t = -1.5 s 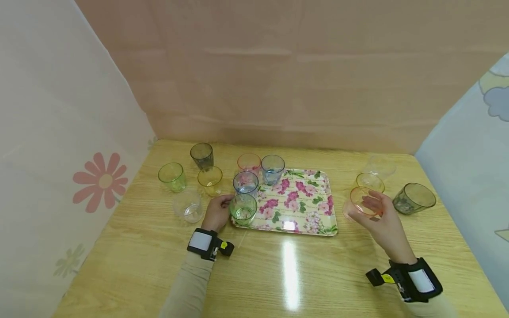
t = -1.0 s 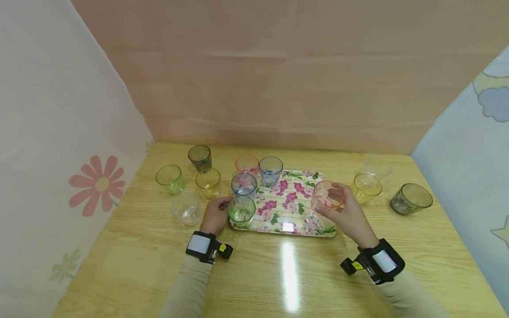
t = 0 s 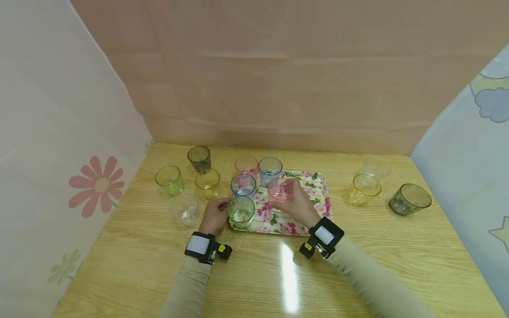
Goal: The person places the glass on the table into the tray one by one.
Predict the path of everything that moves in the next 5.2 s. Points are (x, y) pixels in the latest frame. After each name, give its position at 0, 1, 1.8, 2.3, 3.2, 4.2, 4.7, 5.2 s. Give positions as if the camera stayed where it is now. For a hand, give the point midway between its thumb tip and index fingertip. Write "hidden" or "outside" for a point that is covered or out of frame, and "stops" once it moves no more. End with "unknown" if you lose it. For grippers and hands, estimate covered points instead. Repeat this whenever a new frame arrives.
pink translucent glass: (279, 191) (271, 189) stops
right hand: (282, 194) (272, 191) (270, 191) (270, 191) (307, 183) (382, 179) (377, 183) (373, 187)

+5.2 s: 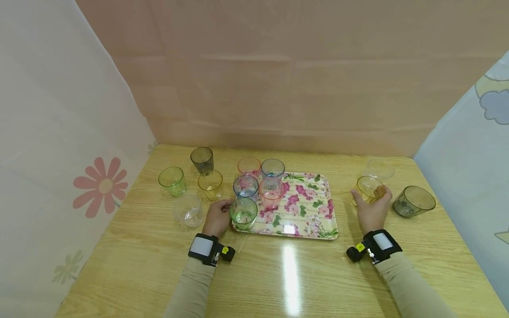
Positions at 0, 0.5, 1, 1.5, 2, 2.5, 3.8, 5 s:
yellow translucent glass: (367, 191) (367, 192) (352, 190) (314, 204) (287, 214) (278, 216) (272, 216) (272, 216)
right hand: (376, 188) (375, 189) (358, 187) (317, 202) (288, 215) (279, 217) (272, 218) (325, 202)

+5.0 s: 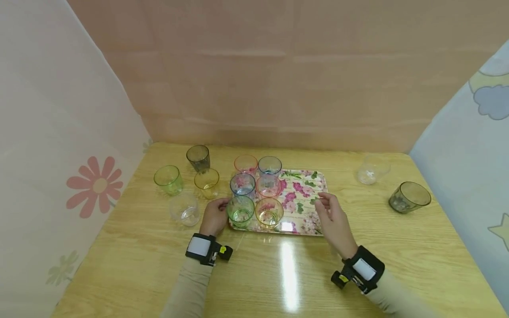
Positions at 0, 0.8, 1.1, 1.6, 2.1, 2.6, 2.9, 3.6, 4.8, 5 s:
left hand: (234, 203) (234, 203) (234, 203) (231, 201) (227, 201) (223, 202) (207, 195) (169, 197) (191, 207) (191, 207)
right hand: (322, 199) (338, 232) stops

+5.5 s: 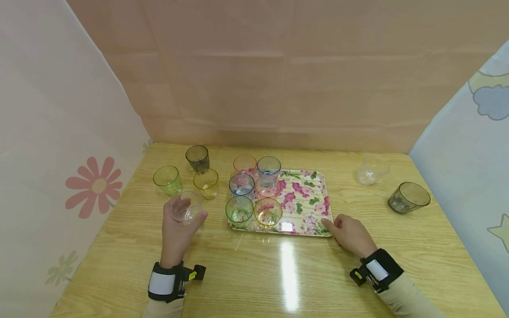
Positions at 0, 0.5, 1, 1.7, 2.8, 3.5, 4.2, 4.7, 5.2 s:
clear colorless glass: (188, 208) (203, 212) (235, 221) (282, 230) (285, 227) (295, 223) (305, 195) (299, 178) (297, 171)
left hand: (194, 207) (211, 214) (243, 222) (285, 235) (251, 218) (230, 219) stops
right hand: (335, 230) (341, 207) (322, 200) (307, 206) (291, 230) (301, 223) (311, 196) (306, 179) (304, 171)

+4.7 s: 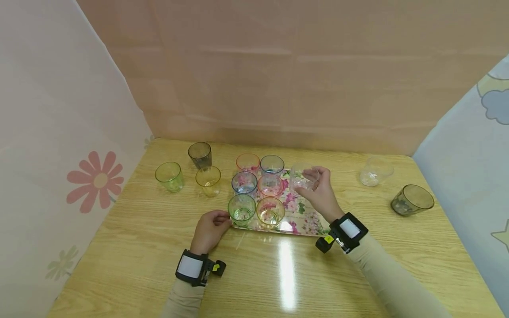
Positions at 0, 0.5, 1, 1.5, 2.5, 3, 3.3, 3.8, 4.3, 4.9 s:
clear colorless glass: (302, 178) (301, 171) (296, 172) stops
right hand: (309, 179) (307, 171) (302, 174) (301, 173) (302, 170) (316, 171) (323, 179) (336, 211) (338, 229) (339, 235)

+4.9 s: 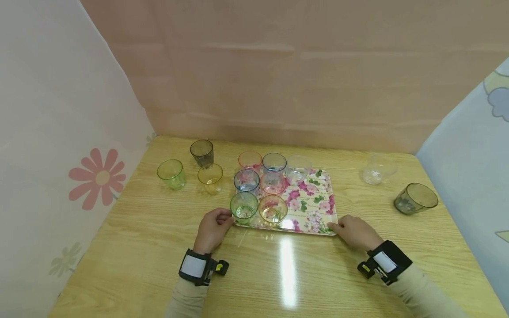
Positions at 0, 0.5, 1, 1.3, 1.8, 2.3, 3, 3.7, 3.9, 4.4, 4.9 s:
yellow translucent glass: (211, 178) (211, 178) (211, 178) (211, 178) (211, 178) (211, 178) (212, 178) (210, 175) (211, 175) (238, 184) (292, 209)
left hand: (235, 219) (235, 217) (220, 193) (214, 171) (211, 162) (210, 166) (217, 172) (216, 170) (218, 171) (246, 178) (298, 208)

